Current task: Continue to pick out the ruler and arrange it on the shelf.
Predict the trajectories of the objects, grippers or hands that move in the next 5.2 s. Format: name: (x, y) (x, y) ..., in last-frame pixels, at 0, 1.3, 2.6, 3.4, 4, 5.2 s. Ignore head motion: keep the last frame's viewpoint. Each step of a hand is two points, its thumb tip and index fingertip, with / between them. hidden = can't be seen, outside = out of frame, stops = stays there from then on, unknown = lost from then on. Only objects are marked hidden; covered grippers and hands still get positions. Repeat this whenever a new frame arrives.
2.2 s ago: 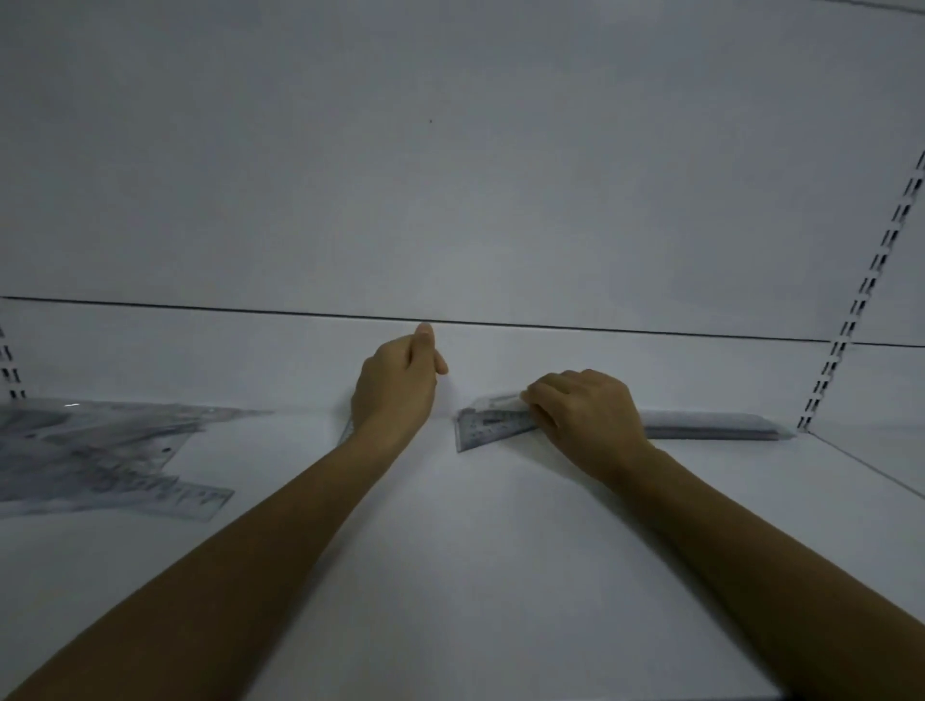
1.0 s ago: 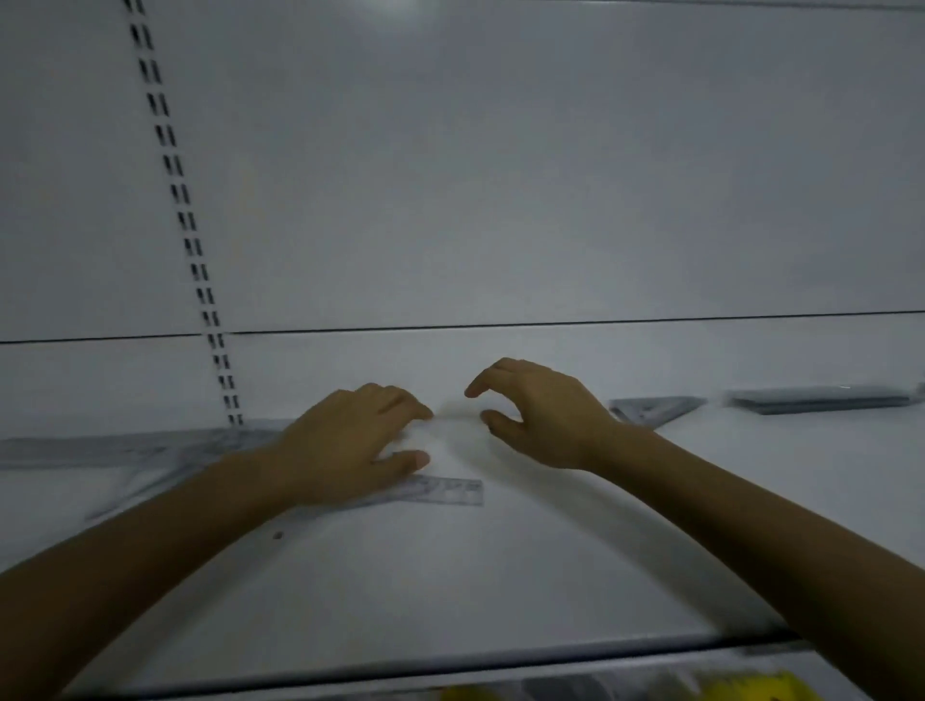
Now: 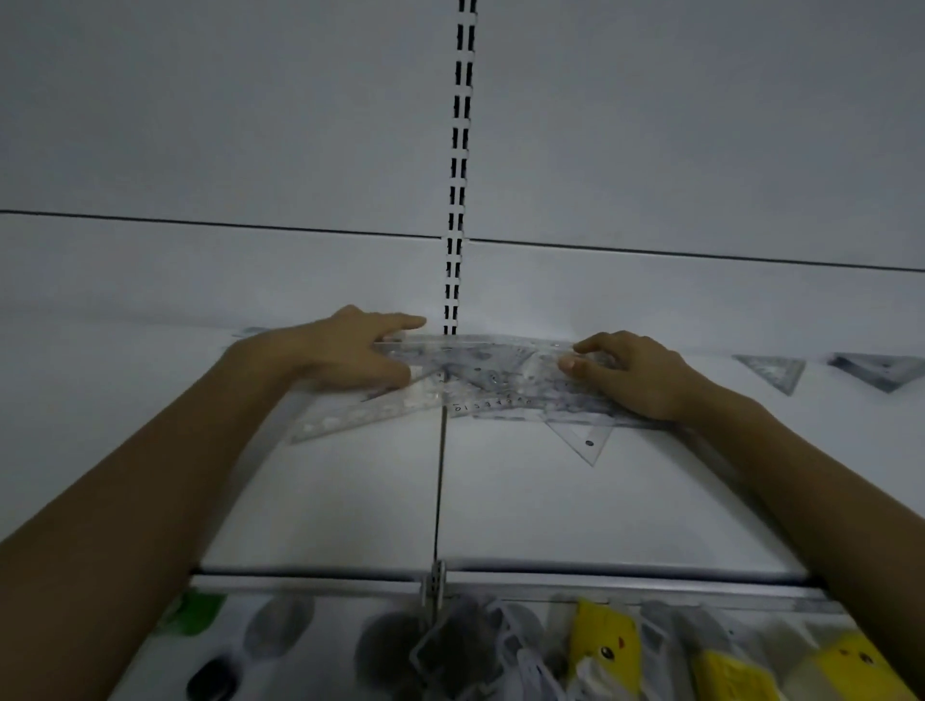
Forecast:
clear straight ruler: (397, 409) (517, 346) (492, 313) (485, 298) (542, 273) outside
clear straight ruler: hidden hidden hidden (583, 364) (637, 238) outside
left hand: (419, 376)/(427, 319) (551, 353)/(541, 341) (528, 306)/(545, 288) (512, 282)/(534, 262) (569, 269)/(567, 254) outside
right hand: (563, 355)/(572, 353) (581, 358)/(592, 368) (622, 314)/(609, 323) (564, 364)/(563, 346) (695, 255)/(672, 250) outside

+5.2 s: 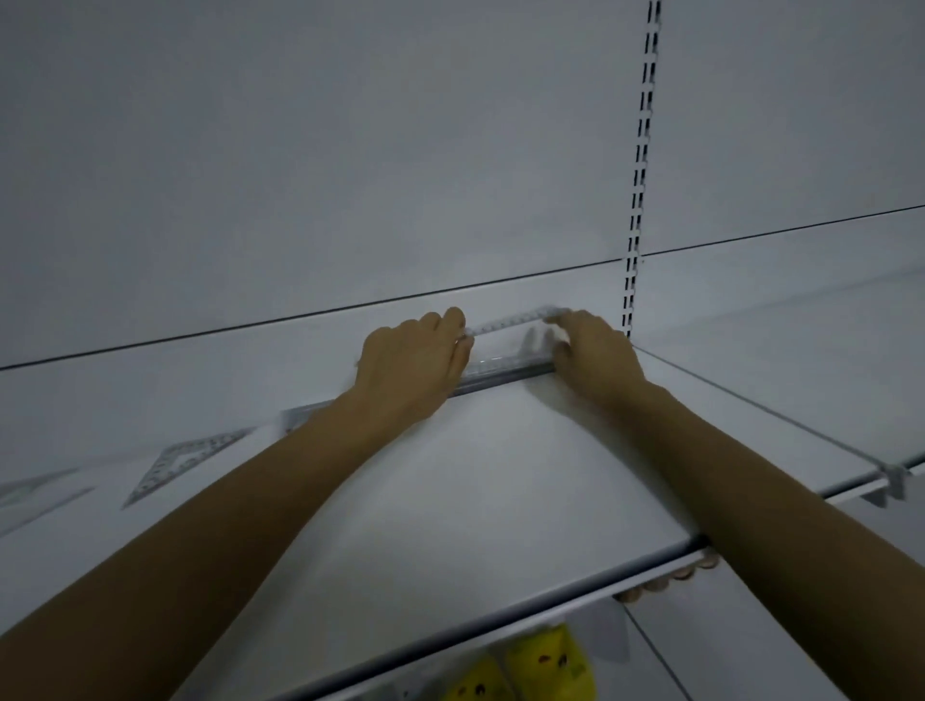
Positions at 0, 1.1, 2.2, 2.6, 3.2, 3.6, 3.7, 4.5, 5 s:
clear straight ruler: (470, 332) (484, 368) hidden hidden hidden hidden hidden hidden hidden
clear straight ruler: (484, 328) (488, 368) hidden hidden hidden hidden hidden hidden hidden
clear straight ruler: hidden hidden hidden hidden hidden outside outside outside (78, 391)
left hand: (468, 329)/(455, 325) (446, 385)/(461, 353) outside outside outside outside outside outside outside
right hand: (562, 338)/(550, 315) (533, 336)/(524, 324) outside outside outside outside outside outside outside/(35, 387)

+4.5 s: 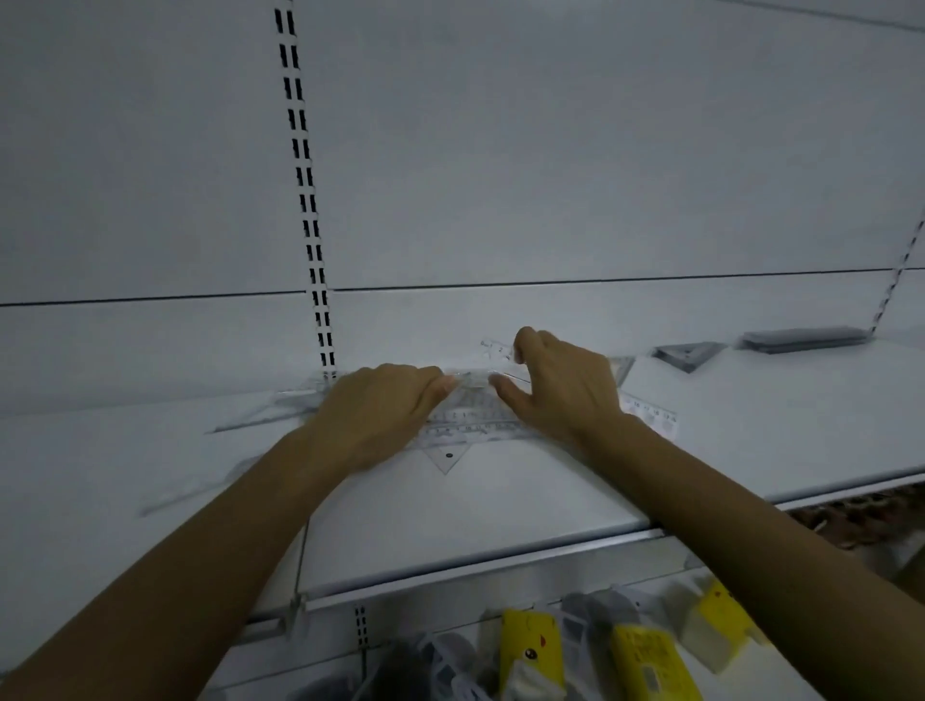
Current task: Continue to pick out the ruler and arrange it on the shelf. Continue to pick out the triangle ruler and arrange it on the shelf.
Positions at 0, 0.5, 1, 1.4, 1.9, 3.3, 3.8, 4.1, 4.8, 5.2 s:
clear straight ruler: (383, 387) (641, 313) (871, 285) (884, 272) (902, 287) (911, 318) hidden hidden hidden hidden
clear straight ruler: (581, 387) (721, 293) (853, 303) (789, 338) (810, 338) (810, 338) hidden hidden hidden hidden
clear triangle ruler with black numbers: hidden hidden hidden hidden hidden hidden hidden (438, 401) (460, 372) (647, 318)
clear triangle ruler: hidden hidden hidden hidden hidden hidden hidden (479, 376) (493, 345) (649, 342)
left hand: (459, 376)/(438, 399) (651, 302)/(625, 302) (841, 293)/(822, 275) (835, 277)/(814, 264) (874, 288)/(865, 283) (629, 354)/(603, 335) (427, 420)/(415, 406) (440, 428)/(425, 402) (410, 373)/(423, 375) (599, 307)/(614, 319)
right hand: (487, 372)/(521, 357) (703, 269)/(722, 285) (887, 315)/(870, 299) (808, 329)/(802, 325) (904, 278)/(875, 284) (617, 331)/(605, 310) (458, 407)/(472, 391) (478, 386)/(483, 379) (504, 332)/(495, 324) (649, 337)/(637, 293)

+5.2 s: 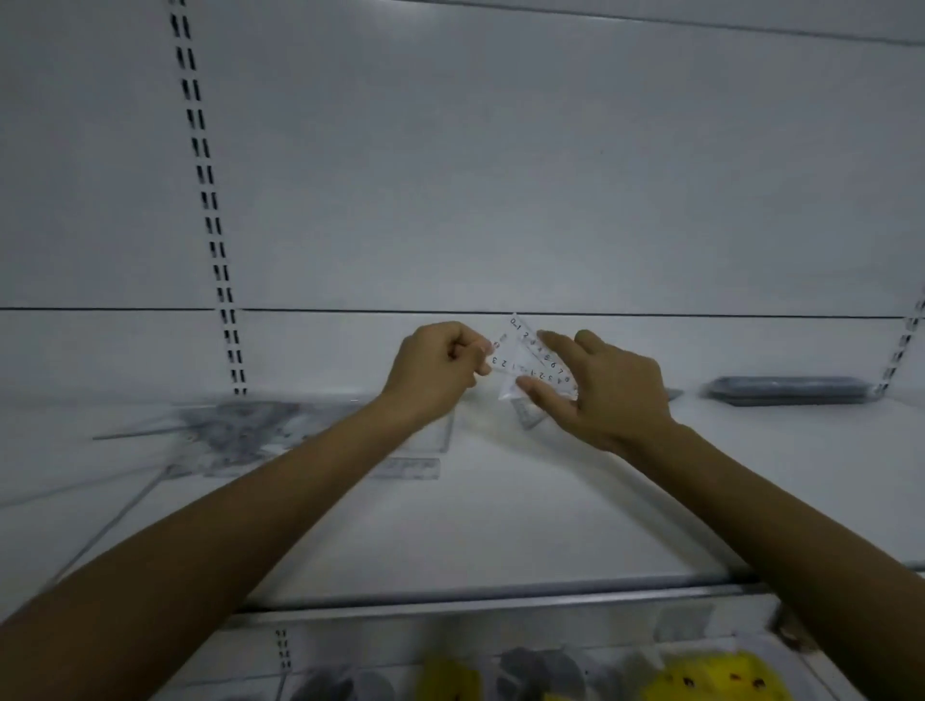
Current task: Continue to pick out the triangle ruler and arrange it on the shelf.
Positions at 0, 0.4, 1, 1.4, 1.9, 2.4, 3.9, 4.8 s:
clear triangle ruler with black numbers: (526, 357) (621, 336) (581, 329) (616, 343) (653, 395) (652, 394) (551, 406) hidden
clear triangle ruler: (538, 383) (686, 336) (635, 398) (641, 399) (641, 399) hidden hidden hidden
clear triangle ruler with faint markings: hidden hidden hidden hidden hidden hidden (311, 436) (289, 366)
left hand: (483, 342)/(491, 356) (568, 335)/(583, 342) (524, 337)/(539, 340) (556, 353)/(570, 355) (591, 383)/(604, 372) (637, 425)/(628, 393) (307, 453)/(323, 428) (237, 367)/(246, 386)
right hand: (525, 378)/(541, 329) (691, 340)/(686, 342) (633, 385)/(624, 386) (660, 354)/(666, 331) (671, 387)/(661, 386) (657, 395)/(644, 389) (345, 441)/(374, 429) (331, 470)/(351, 458)

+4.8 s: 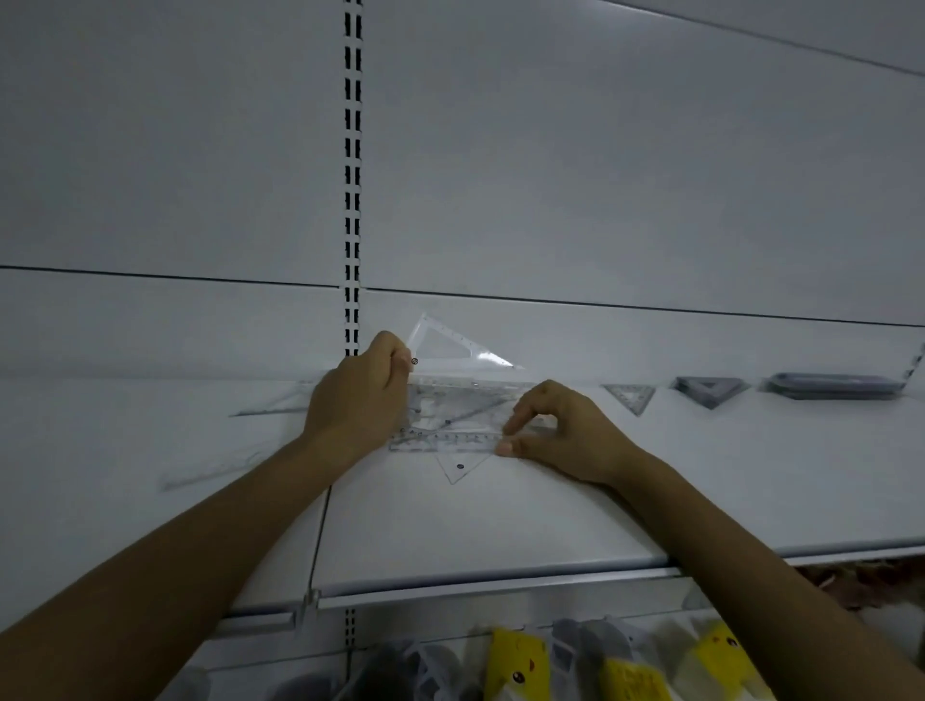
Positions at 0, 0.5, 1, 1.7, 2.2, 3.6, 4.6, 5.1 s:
clear triangle ruler with faint markings: (448, 348) (455, 351) (462, 362) (495, 364) (739, 333) (751, 374) (735, 385) (724, 393)
clear straight ruler: (488, 441) (494, 430) (497, 438) (553, 389) (790, 312) (885, 377) hidden hidden
left hand: (398, 347)/(403, 366) (406, 348)/(412, 369) (412, 357)/(418, 375) (445, 371)/(453, 391) (678, 337)/(681, 353) (720, 350)/(699, 340) (683, 419)/(669, 416) (443, 453)/(416, 410)
right hand: (492, 450)/(506, 439) (501, 429)/(515, 434) (497, 451)/(507, 433) (556, 377)/(569, 390) (803, 318)/(799, 313) (753, 372)/(750, 366) (701, 378)/(675, 354) (452, 412)/(473, 387)

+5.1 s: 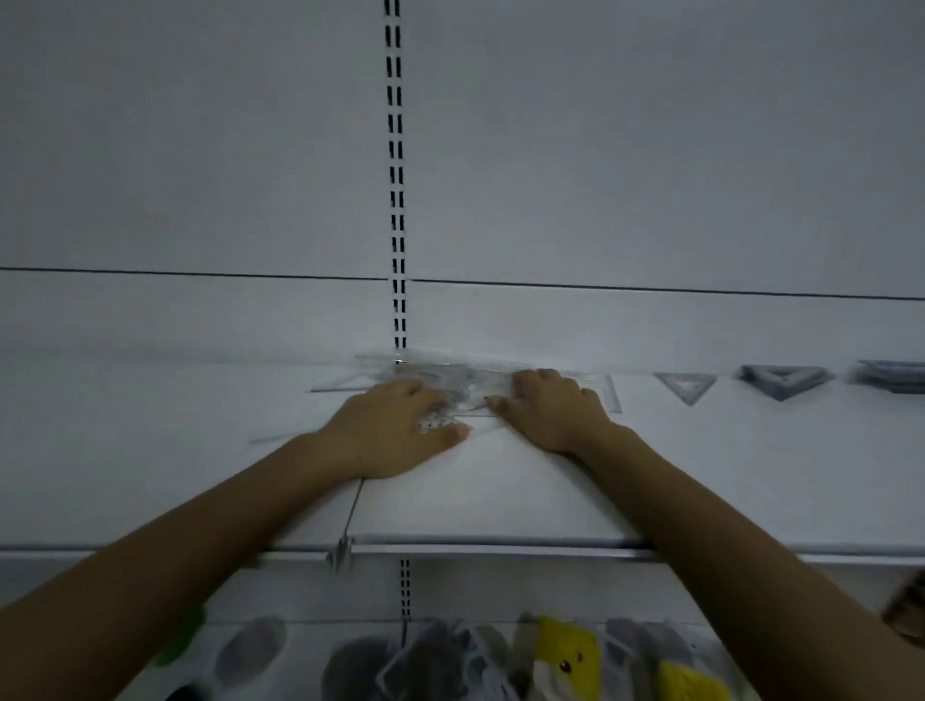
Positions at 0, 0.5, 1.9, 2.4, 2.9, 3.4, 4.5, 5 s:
clear triangle ruler with small hole: hidden (514, 383) (707, 367) (848, 340) (795, 372) (800, 376) (800, 376) hidden
clear triangle ruler with small hole: hidden (469, 391) (566, 385) (783, 345) (752, 348) (760, 349) (847, 314) (790, 377)
left hand: (474, 432)/(454, 394) (482, 405)/(474, 370) (571, 377)/(562, 406) (787, 344)/(772, 343) (750, 347)/(744, 339) (765, 350)/(757, 358) (808, 355)/(783, 330) (793, 363)/(767, 323)
right hand: (489, 396)/(513, 373) (517, 387)/(538, 375) (671, 369)/(693, 334) (865, 329)/(848, 327) (818, 374)/(802, 362) (828, 351)/(801, 346) (856, 313)/(851, 315) (816, 392)/(814, 382)

